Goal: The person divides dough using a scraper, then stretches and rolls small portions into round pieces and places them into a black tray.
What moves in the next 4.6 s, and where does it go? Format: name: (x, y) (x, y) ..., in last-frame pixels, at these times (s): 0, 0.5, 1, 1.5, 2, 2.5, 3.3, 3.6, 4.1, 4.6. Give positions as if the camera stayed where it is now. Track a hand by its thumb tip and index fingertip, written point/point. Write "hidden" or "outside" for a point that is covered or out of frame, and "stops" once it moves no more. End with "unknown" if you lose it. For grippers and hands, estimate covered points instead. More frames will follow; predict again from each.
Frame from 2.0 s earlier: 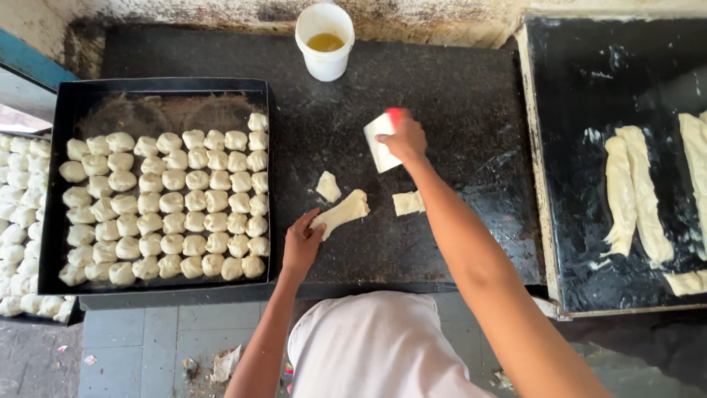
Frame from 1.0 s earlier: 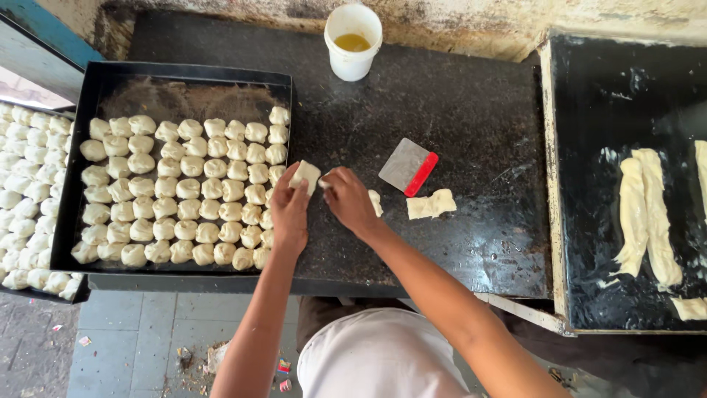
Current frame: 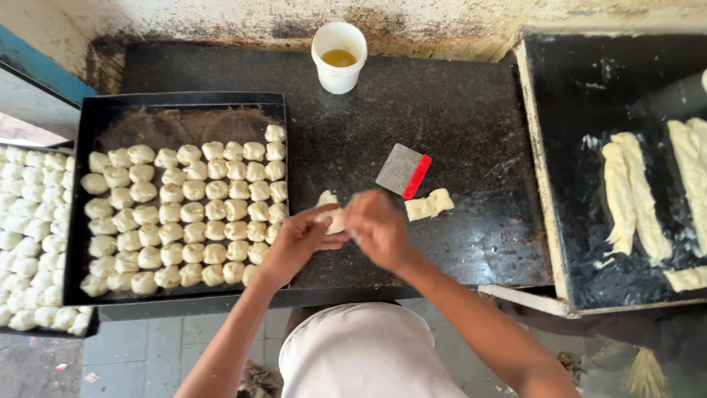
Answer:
pale dough portion: (334, 220) (289, 181) (284, 194) (265, 171) (262, 154) (260, 138) stops
pale dough portion: (418, 208) (418, 208) (418, 208) (418, 208) (426, 200) (299, 178) (339, 221) (310, 225) (277, 195) (270, 191)
small dough scrap: (327, 200) (327, 207) (336, 200) (336, 200) (336, 200) (332, 206) (327, 204) (327, 204) (322, 220) (332, 213)
left hand: (328, 223)/(339, 206) (291, 192)/(292, 181) (272, 195)/(287, 182) (271, 187)/(283, 174) (288, 149)/(277, 116) (303, 186)/(307, 169) (332, 234)/(334, 202) (306, 228)/(319, 209) (281, 208)/(282, 191) (259, 201)/(264, 184)
right hand: (341, 223)/(337, 206) (322, 235)/(329, 214) (291, 225)/(284, 210) (320, 199)/(312, 188) (419, 217)/(421, 201) (333, 215)/(339, 190) (339, 226)/(345, 215) (323, 231)/(319, 218) (318, 259)/(329, 227) (278, 222)/(262, 205)

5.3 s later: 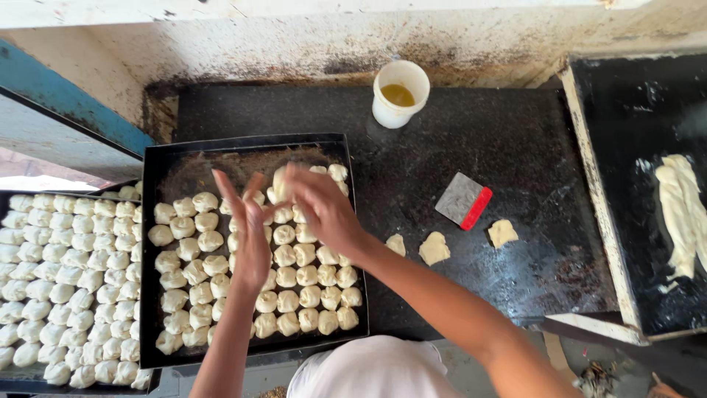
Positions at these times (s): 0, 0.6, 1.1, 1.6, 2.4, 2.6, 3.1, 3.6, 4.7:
pale dough portion: (283, 182) (303, 180) (316, 178) stops
pale dough portion: (434, 248) (428, 247) (406, 254) (410, 264) (411, 227) (401, 230) (426, 251) (403, 241) (298, 179)
pale dough portion: (503, 233) (503, 233) (503, 233) (503, 233) (503, 233) (503, 233) (503, 233) (503, 233) (455, 242)
left hand: (254, 204)/(223, 174) (300, 175)/(296, 163) (392, 264)/(395, 243) (396, 270)/(390, 235) (401, 232)/(399, 223) (397, 243)/(392, 224) (408, 259)/(404, 234) (389, 247)/(393, 228) (390, 249)/(396, 224)
right hand: (297, 198)/(287, 183) (435, 234)/(440, 224) (409, 270)/(400, 241) (421, 280)/(415, 247) (447, 305)/(446, 300) (429, 270)/(438, 236) (429, 272)/(423, 265) (405, 277)/(402, 263) (457, 243)/(454, 231)

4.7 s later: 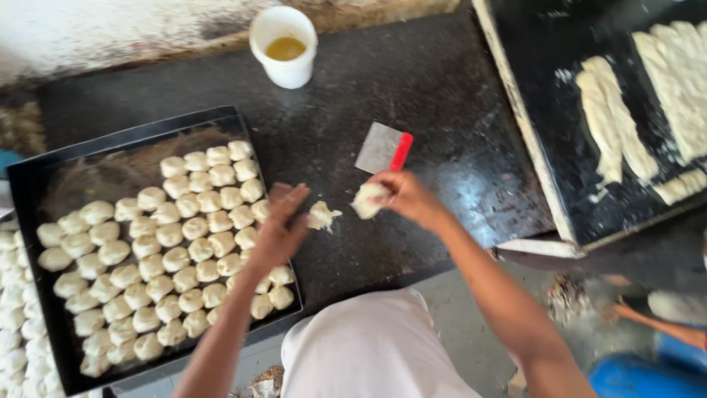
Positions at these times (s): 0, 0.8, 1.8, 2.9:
pale dough portion: (370, 199) (309, 231) (296, 247) hidden
small dough scrap: (321, 216) (321, 216) (321, 216) (359, 190)
left hand: (305, 221)/(303, 193) (312, 240)/(306, 226) (301, 250)/(304, 221) (169, 177)/(160, 165)
right hand: (372, 201)/(368, 188) (319, 232)/(312, 224) (318, 262)/(306, 247) (363, 202)/(358, 188)

